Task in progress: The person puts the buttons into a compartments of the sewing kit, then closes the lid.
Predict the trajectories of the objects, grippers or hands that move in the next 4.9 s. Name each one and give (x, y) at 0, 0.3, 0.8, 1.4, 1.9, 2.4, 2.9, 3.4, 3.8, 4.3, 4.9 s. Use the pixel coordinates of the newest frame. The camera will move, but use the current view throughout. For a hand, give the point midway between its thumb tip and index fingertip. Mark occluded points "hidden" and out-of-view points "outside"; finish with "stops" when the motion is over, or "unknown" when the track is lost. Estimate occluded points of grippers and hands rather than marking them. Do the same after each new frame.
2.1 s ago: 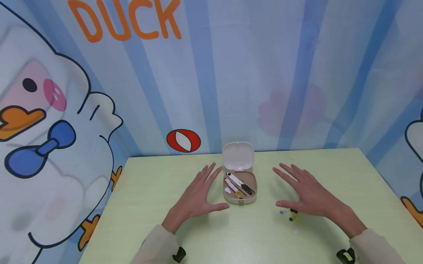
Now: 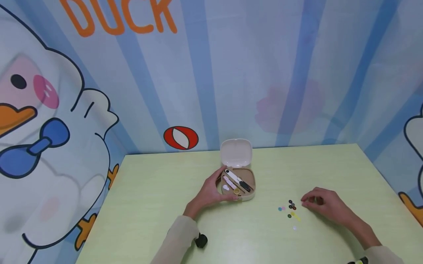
pink button: (302, 202) (302, 202) (300, 202) (284, 190) (262, 183) (253, 182) stops
right hand: (295, 198) (295, 198) (293, 197) (278, 187) (258, 180) (248, 179) (247, 178) (256, 176) (273, 183) (284, 192) (284, 197)

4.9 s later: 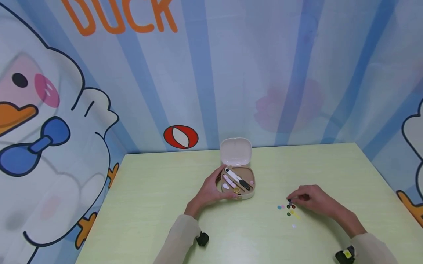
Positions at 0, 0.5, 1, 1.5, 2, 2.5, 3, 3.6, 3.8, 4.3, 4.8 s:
black button: (290, 200) (290, 200) (279, 192) (264, 182) (252, 179) stops
right hand: (283, 195) (284, 195) (274, 188) (259, 179) (248, 175) (246, 175) (244, 174) (256, 174) (265, 178) (284, 193) (286, 202)

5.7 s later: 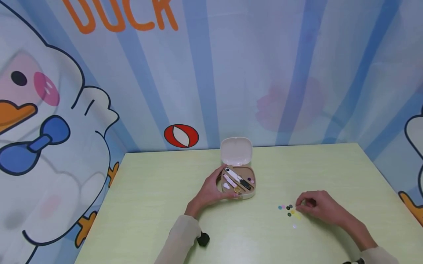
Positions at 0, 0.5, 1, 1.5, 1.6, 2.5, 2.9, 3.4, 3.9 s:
dark red button: (296, 207) (286, 197) (270, 185) (255, 178) stops
right hand: (289, 202) (281, 193) (265, 182) (252, 175) (251, 175) (248, 174) (247, 173) (251, 173) (263, 177)

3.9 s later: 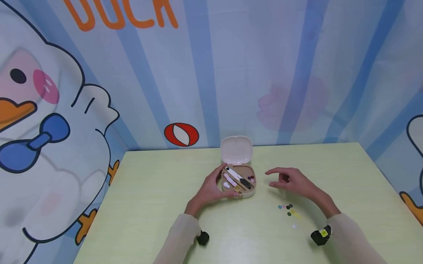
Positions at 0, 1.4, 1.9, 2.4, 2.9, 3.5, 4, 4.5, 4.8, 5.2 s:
dark gray button: (291, 205) (291, 205) (290, 205) (290, 204) (287, 200) (271, 188) (256, 179) (249, 174) stops
right hand: (263, 176) (284, 199) (284, 200) (284, 199) (282, 195) (266, 184) (251, 177) (245, 171) stops

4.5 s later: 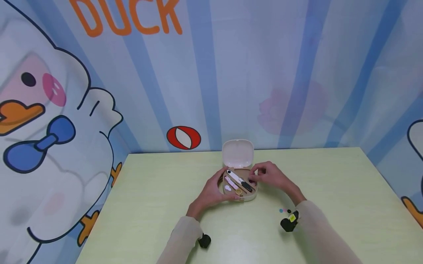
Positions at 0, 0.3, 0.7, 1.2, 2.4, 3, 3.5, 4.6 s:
blue button: (281, 210) (281, 210) (281, 210) (281, 210) (281, 210) (281, 210) (281, 212) (271, 198)
right hand: (246, 174) (244, 173) (244, 174) (246, 172) (279, 198) (276, 205) (276, 208) (266, 194)

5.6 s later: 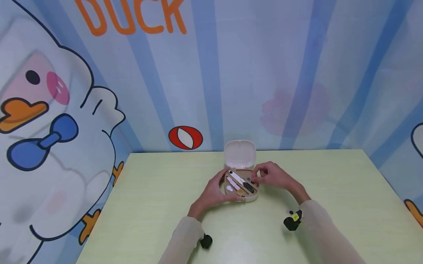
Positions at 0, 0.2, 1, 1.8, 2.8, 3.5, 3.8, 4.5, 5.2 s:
black button: (291, 212) (291, 212) (291, 212) (291, 212) (290, 212) (290, 213) (291, 213) (282, 202) (259, 186)
right hand: (248, 176) (248, 176) (253, 173) (274, 193) (283, 206) (284, 207) (285, 208) (276, 197) (255, 183)

